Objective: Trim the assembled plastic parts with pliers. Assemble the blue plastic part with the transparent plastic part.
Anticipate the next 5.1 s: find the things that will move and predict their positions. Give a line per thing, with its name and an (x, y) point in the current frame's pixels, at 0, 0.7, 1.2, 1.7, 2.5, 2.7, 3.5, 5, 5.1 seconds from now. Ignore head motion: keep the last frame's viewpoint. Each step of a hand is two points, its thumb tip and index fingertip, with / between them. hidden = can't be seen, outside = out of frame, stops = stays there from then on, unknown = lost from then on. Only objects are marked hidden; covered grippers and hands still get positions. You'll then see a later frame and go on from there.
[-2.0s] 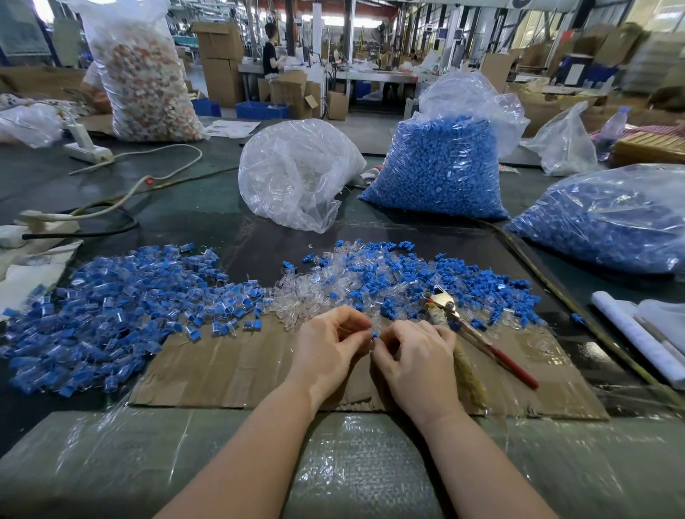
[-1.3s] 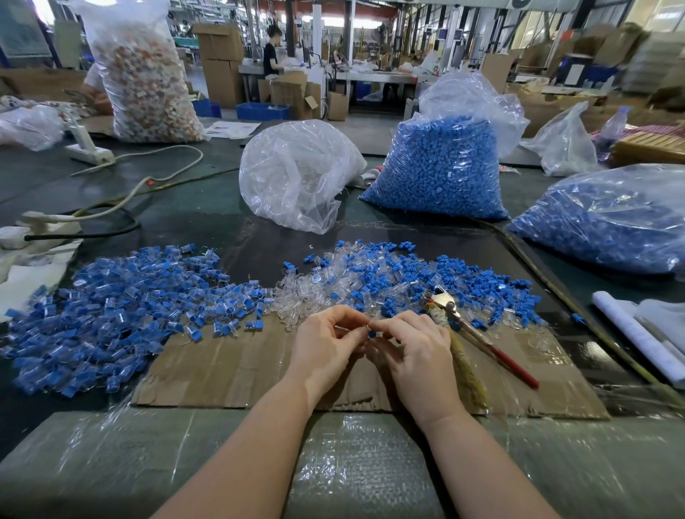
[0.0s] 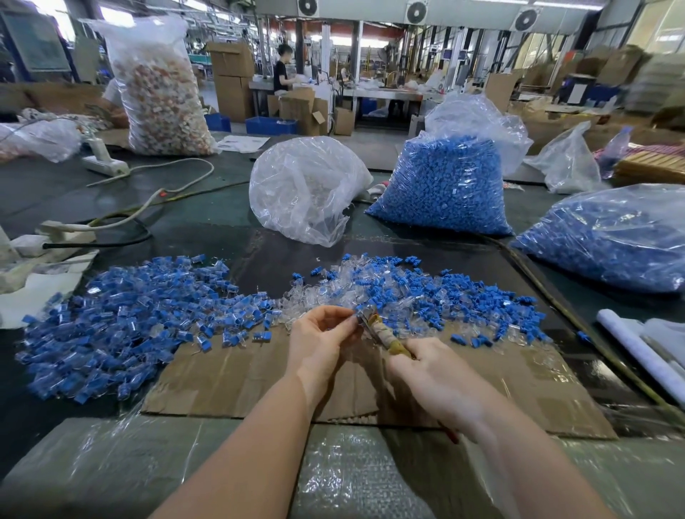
red and yellow handled pliers: (400, 353) (400, 355) (400, 357) (396, 357) (461, 346) (462, 348) (475, 350) stops
left hand: (355, 323)/(355, 315) (355, 323)/(354, 318) (354, 324)/(353, 319) (349, 321)/(351, 316) (247, 306)/(250, 297) (244, 312)/(246, 303) (377, 336)/(381, 321) (376, 342)/(380, 345) (379, 344)/(383, 346)
right hand: (386, 356)/(397, 372) (387, 356)/(401, 371) (383, 353)/(394, 369) (376, 363)/(375, 355) (443, 343)/(461, 326) (440, 344)/(465, 322) (401, 327)/(387, 311) (392, 335)/(383, 332) (395, 337)/(388, 332)

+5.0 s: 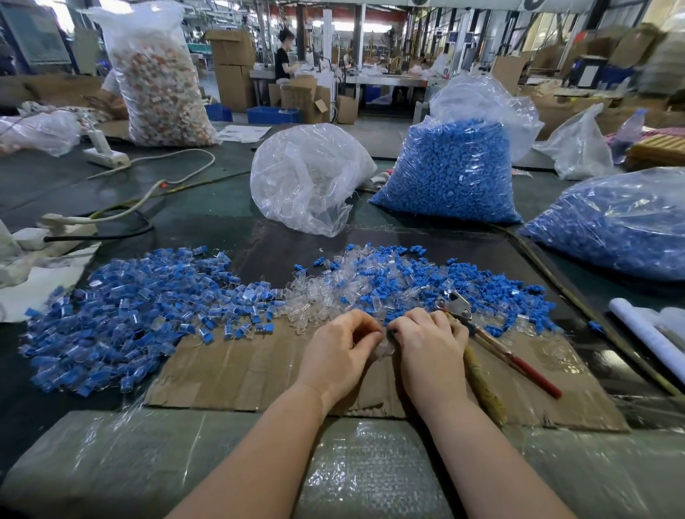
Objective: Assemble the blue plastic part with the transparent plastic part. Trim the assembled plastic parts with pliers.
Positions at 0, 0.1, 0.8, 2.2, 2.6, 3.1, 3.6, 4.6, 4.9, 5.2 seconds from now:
red and yellow handled pliers: (483, 340) (483, 340) (483, 340) (483, 340) (483, 340) (468, 334) (431, 319) (394, 349) stops
small blue plastic part: hidden hidden (389, 317) (380, 335) (381, 335) (370, 321) (361, 310) (357, 310) stops
small transparent plastic part: (383, 335) (384, 337) (375, 327) (373, 331) (376, 332) (366, 319) (358, 311) (354, 311) stops
left hand: (381, 333)/(385, 336) (384, 335)/(388, 337) (375, 323)/(375, 328) (372, 330)/(381, 325) (377, 329)/(381, 329) (365, 319)/(369, 318) (358, 311)/(361, 309) (351, 308)/(356, 306) stops
right hand: (397, 326)/(388, 323) (401, 328)/(393, 322) (403, 334)/(394, 316) (379, 340)/(376, 324) (379, 341)/(375, 326) (442, 334)/(485, 311) (417, 316)/(430, 337) (396, 361)/(398, 362) (389, 350)/(392, 359) (382, 358)/(379, 357)

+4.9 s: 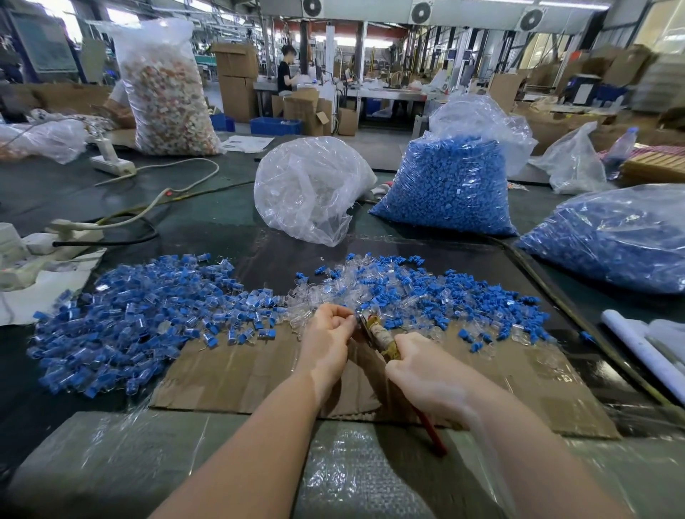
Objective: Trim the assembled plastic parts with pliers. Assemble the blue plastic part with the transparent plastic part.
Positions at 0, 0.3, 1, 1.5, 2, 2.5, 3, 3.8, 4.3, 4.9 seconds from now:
red and yellow handled pliers: (394, 354) (393, 353) (429, 340) (457, 344) (479, 352) stops
left hand: (351, 315)/(356, 312) (348, 313)/(354, 310) (291, 291)/(293, 295) (284, 301)/(284, 291) (352, 319)/(351, 309) (353, 321)/(351, 301) (355, 326)/(361, 316) (340, 319)/(342, 307) (344, 324)/(344, 319) (366, 333)/(362, 317)
right hand: (388, 356)/(391, 364) (381, 363)/(379, 362) (420, 346)/(425, 343) (436, 341)/(464, 315) (415, 325)/(410, 306) (384, 314)/(388, 314) (393, 339)/(398, 340) (401, 349)/(393, 337) stops

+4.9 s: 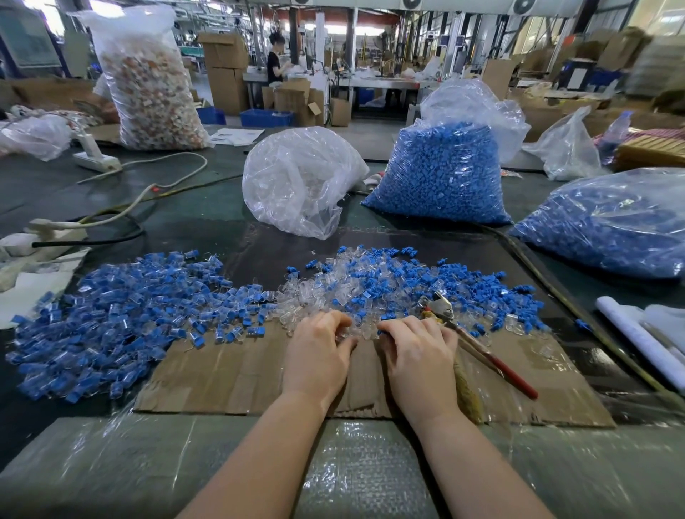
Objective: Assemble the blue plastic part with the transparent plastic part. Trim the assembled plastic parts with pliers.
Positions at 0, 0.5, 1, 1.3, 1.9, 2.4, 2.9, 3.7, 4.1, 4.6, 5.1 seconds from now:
red and yellow handled pliers: (472, 345) (472, 345) (472, 345) (472, 345) (472, 345) (472, 345) (472, 345) (453, 334) (391, 339) (385, 344) (380, 344)
small blue plastic part: hidden (378, 331) (363, 334) (370, 341) (364, 337) (365, 336) (365, 337) (350, 315) stops
small transparent plastic part: hidden (360, 328) (357, 329) (366, 338) (360, 332) (360, 333) (362, 334) (347, 315) stops
left hand: (357, 328)/(352, 312) (357, 327)/(360, 316) (354, 329)/(362, 323) (364, 338)/(373, 333) (357, 332)/(366, 329) (360, 335)/(365, 328) (362, 335)/(365, 329) (350, 319)/(349, 312) (344, 312)/(343, 306) stops
right hand: (390, 346)/(382, 334) (395, 337)/(380, 322) (368, 344)/(375, 352) (371, 351)/(384, 363) (359, 347)/(362, 337) (363, 346)/(371, 345) (356, 346)/(361, 334) (443, 338)/(460, 329) (377, 333)/(392, 353) (378, 351)/(384, 354) (371, 344)/(378, 356)

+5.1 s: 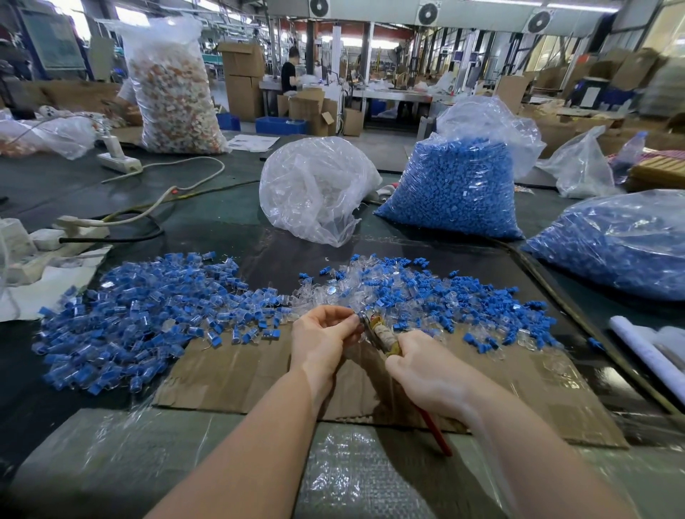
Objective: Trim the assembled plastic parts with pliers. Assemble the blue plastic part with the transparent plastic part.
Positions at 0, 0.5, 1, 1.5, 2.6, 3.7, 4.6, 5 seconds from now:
red and yellow handled pliers: (397, 352) (396, 354) (394, 354) (465, 347) (483, 359) stops
left hand: (355, 320)/(355, 313) (355, 319)/(354, 313) (354, 320)/(354, 314) (279, 293)/(283, 286) (366, 334)/(371, 322) (363, 334)/(360, 312) (371, 336)/(376, 333) (373, 340)/(377, 337)
right hand: (386, 352)/(393, 364) (386, 361)/(393, 369) (383, 357)/(382, 368) (449, 344)/(462, 345) (401, 320)/(394, 320) (405, 322)/(396, 321) (386, 336)/(385, 337) (382, 342)/(387, 349)

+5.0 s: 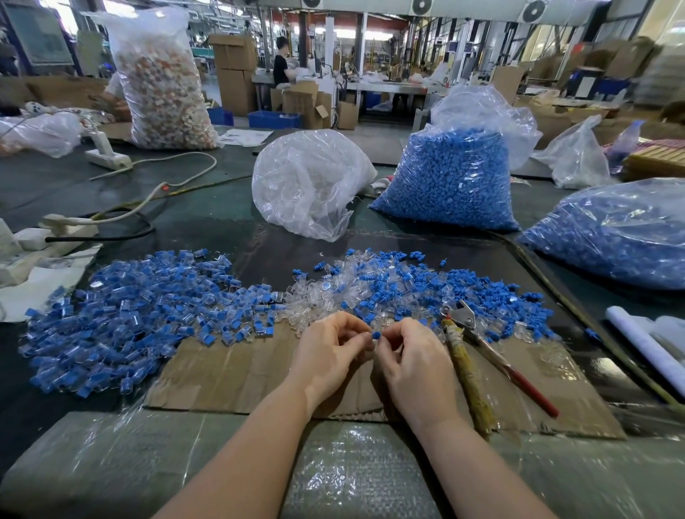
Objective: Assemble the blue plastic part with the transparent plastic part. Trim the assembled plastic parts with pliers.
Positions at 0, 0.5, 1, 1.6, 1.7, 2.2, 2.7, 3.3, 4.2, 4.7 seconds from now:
red and yellow handled pliers: (478, 353) (478, 353) (478, 353) (478, 353) (478, 353) (473, 347) (467, 337) (397, 349) (390, 352) (418, 333)
small blue plastic part: (376, 335) (376, 341) (371, 336) (372, 336) (369, 333) (362, 324) (359, 320) (354, 314) (352, 317) (341, 311)
small transparent plastic part: (370, 334) (372, 338) (367, 332) (369, 333) (366, 331) (360, 322) (356, 319) (350, 315) (349, 317) (339, 312)
left hand: (368, 336)/(372, 333) (370, 339)/(379, 334) (363, 330)/(374, 328) (369, 335)/(371, 330) (368, 333)/(368, 329) (360, 326)/(363, 323) (356, 322)/(358, 320) (349, 320)/(350, 315) (347, 321)/(350, 318) (340, 314)/(341, 312)
right hand: (377, 338)/(382, 344) (375, 345)/(384, 354) (372, 341)/(369, 326) (370, 342)/(366, 324) (378, 338)/(379, 317) (443, 350)/(487, 339) (455, 335)/(475, 343) (382, 353)/(394, 363) (379, 350)/(387, 363) (401, 342)/(403, 334)

